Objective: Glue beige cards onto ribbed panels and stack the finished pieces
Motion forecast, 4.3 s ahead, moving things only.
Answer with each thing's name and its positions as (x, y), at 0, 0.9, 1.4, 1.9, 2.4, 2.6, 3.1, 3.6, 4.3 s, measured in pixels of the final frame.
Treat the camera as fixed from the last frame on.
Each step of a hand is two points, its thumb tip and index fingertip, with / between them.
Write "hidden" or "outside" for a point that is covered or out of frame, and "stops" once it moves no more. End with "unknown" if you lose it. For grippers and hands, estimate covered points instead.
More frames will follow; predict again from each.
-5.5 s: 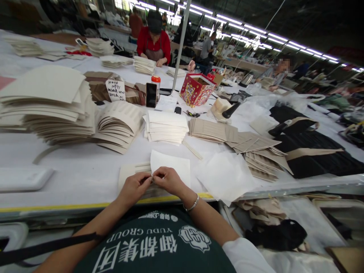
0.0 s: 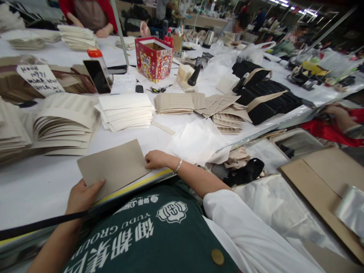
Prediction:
right hand: (149, 167)/(150, 168) (148, 169)/(150, 170) (148, 169)/(149, 170) (148, 168)/(150, 169) (145, 161)/(149, 162) (146, 162)/(148, 163) (142, 152)/(144, 154) (140, 146)/(140, 148) (136, 142)/(135, 135)

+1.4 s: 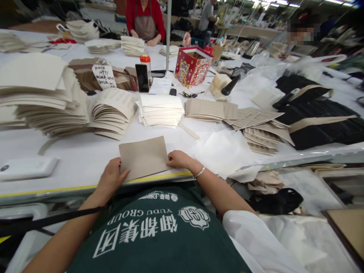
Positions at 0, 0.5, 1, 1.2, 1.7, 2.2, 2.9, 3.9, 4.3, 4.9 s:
left hand: (129, 168)/(125, 162) (148, 176)/(157, 173) (165, 170)/(169, 169) (169, 167)/(169, 168) (167, 163)/(166, 163) (166, 163)/(166, 162) (166, 160)/(165, 159) (123, 186)/(127, 179) (143, 175)/(141, 171) (141, 169)/(134, 165)
right hand: (170, 164)/(170, 165) (170, 163)/(171, 164) (169, 156)/(172, 158) (169, 157)/(171, 159) (167, 147)/(169, 149) (166, 141)/(166, 143) (165, 137)/(165, 130) (164, 173)/(159, 170) (153, 171)/(153, 169) (150, 171)/(155, 162)

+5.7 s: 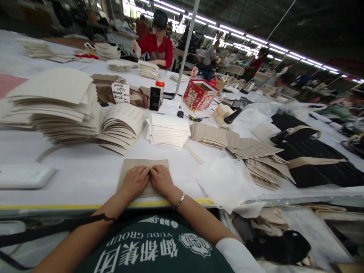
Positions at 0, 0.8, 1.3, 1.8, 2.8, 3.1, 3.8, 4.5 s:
beige card: (144, 174) (145, 178) (148, 179) (146, 178) (148, 180) (144, 181) (139, 184) (139, 186)
flat cream scraper tool: (193, 155) (193, 155) (193, 155) (188, 146) (175, 183) (174, 175) (142, 163) (139, 166)
left hand: (146, 175)/(146, 170) (145, 170)/(144, 163) (139, 172)/(136, 163) (137, 177)/(139, 164) (142, 177)/(136, 164) (123, 173)/(127, 165) (122, 178)/(128, 167) (122, 178)/(128, 168)
right hand: (152, 175)/(151, 171) (153, 168)/(152, 165) (168, 190)/(164, 182) (195, 157)/(194, 152) (173, 182)/(169, 181) (166, 176)/(167, 176) (134, 167)/(133, 169) (129, 169)/(127, 170)

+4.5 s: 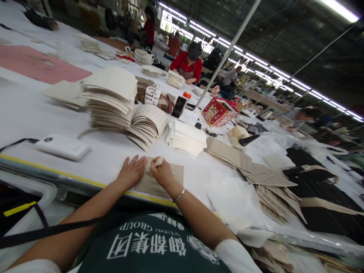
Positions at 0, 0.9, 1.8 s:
beige card: (155, 180) (166, 165) hidden
flat cream scraper tool: (158, 162) (211, 182) (184, 148)
left hand: (143, 169)/(148, 161) (168, 189)/(176, 186) unknown
right hand: (153, 161)/(152, 162) (207, 179)/(203, 180) (182, 151)/(179, 155)

